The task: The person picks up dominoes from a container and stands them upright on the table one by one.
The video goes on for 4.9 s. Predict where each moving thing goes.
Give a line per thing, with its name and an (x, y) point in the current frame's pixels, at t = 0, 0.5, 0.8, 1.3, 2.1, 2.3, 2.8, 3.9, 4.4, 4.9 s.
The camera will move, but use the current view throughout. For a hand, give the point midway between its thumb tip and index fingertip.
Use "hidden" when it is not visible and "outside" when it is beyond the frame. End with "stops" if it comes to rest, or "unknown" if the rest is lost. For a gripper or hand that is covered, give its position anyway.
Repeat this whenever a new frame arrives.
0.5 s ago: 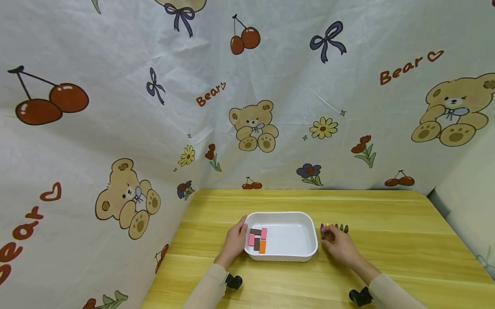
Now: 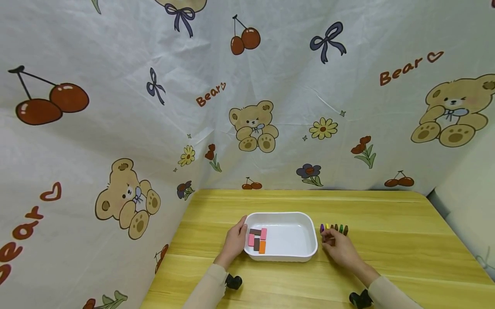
right hand: (326, 242) (326, 242) (326, 239) (317, 231) (289, 233) (284, 233) (274, 234) (265, 234) (268, 234) (271, 236)

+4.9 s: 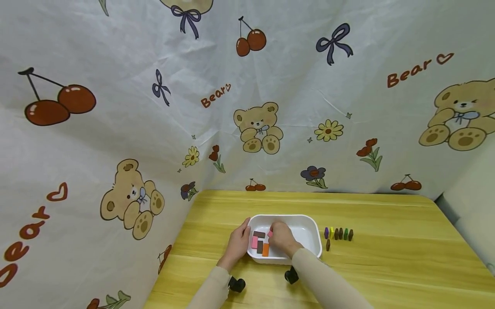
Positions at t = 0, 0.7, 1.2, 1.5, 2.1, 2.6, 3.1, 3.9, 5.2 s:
pink domino: (270, 233) (275, 231) (280, 233) (283, 232) (300, 231) (311, 232) (321, 233) (334, 237) (334, 245)
right hand: (275, 238) (278, 234) (283, 238) (286, 238) (302, 235) (313, 237) (323, 238) (336, 243) (338, 248)

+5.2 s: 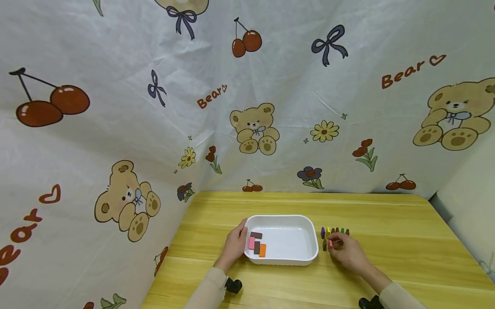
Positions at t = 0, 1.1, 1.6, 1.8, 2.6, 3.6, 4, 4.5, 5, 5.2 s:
orange domino: (262, 251) (262, 251) (262, 251) (262, 251) (262, 251) (263, 250) (266, 248) (265, 244) (266, 243) (268, 240)
right hand: (334, 247) (303, 237) (286, 239) (281, 241) (267, 244) (267, 250) (271, 247) (268, 248) (270, 246) (271, 243)

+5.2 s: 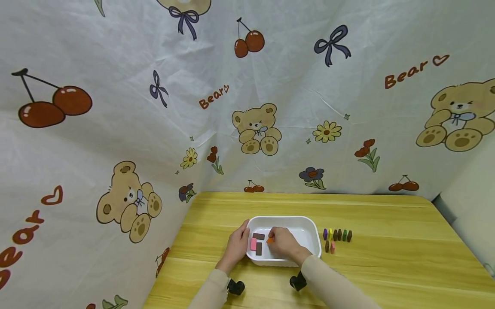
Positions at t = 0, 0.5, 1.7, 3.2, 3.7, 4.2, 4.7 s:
orange domino: (270, 241) (279, 238) (310, 234) (340, 243) (338, 245) (337, 246) hidden
right hand: (273, 244) (282, 243) (312, 240) (344, 246) (341, 250) (341, 249) (329, 236)

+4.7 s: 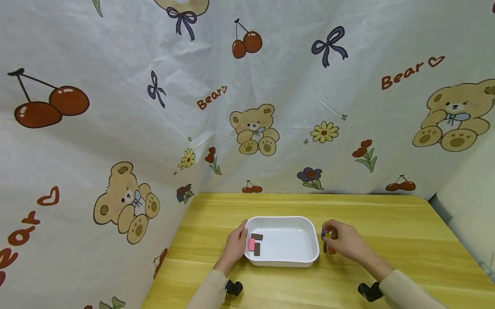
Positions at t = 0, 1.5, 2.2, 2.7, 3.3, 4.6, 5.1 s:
brown domino: (257, 236) (257, 236) (257, 236) (257, 236) (262, 234) (279, 230) (290, 230)
right hand: (327, 236) (270, 241) (261, 237) (262, 237) (268, 238) (283, 235) (292, 234)

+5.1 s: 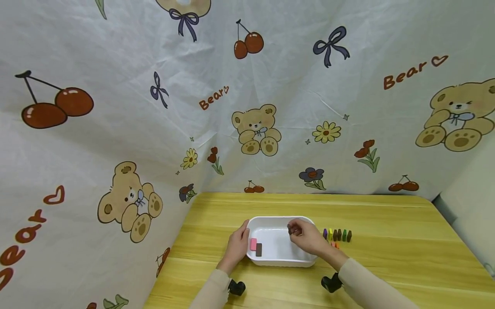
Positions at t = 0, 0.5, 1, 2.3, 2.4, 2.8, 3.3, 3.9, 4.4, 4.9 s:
brown domino: (292, 230) (307, 230) (325, 231) (341, 248) stops
right hand: (294, 234) (310, 234) (328, 236) (346, 252) (346, 252) (346, 252) (349, 251) (326, 239) (297, 240) (278, 242)

